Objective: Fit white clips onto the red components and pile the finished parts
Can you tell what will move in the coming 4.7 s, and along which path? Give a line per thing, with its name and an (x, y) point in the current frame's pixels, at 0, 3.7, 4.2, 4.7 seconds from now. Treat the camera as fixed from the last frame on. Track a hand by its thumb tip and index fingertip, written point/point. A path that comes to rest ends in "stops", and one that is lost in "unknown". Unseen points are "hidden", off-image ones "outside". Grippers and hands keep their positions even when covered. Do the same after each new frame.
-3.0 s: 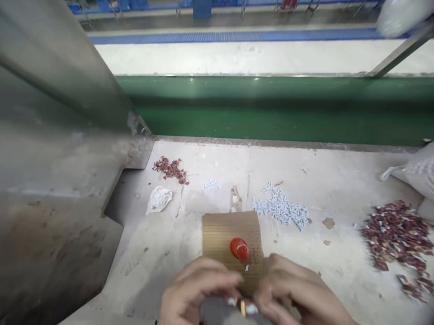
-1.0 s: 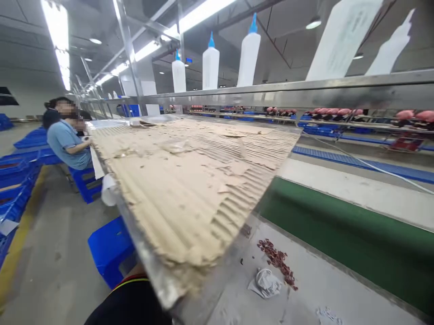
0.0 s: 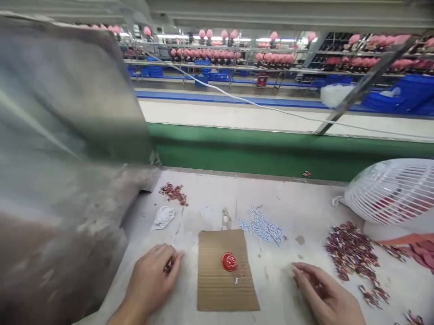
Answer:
red component with tan end: hidden (204, 314) (198, 314) (196, 308)
small white clip: hidden hidden (226, 309) (238, 286)
left hand: (179, 256)/(174, 273) (231, 314)/(239, 323) (225, 319)/(225, 308) (196, 290)/(213, 303)

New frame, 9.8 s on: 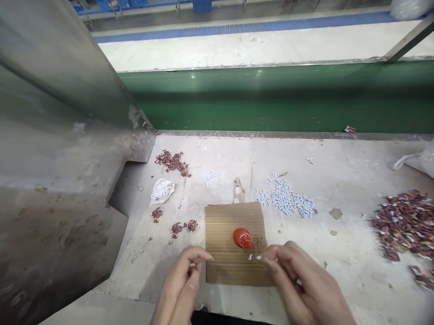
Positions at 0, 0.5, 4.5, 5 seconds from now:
red component with tan end: (193, 265) (181, 264) (343, 127) (343, 127)
small white clip: (259, 257) (249, 244) hidden hidden
small white clip: hidden hidden (263, 316) (246, 314)
left hand: (198, 270)/(209, 259) (186, 271)/(188, 263) outside/(264, 315) outside/(249, 319)
right hand: (263, 262)/(260, 267) (256, 253)/(253, 254) unknown

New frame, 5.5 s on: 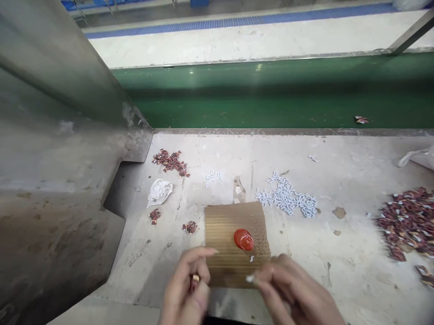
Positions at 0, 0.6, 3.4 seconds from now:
red component with tan end: (195, 282) (182, 263) (237, 258)
small white clip: (250, 278) (250, 247) (248, 257)
left hand: (207, 282)/(215, 261) (186, 268)/(186, 257) (217, 297)/(208, 254)

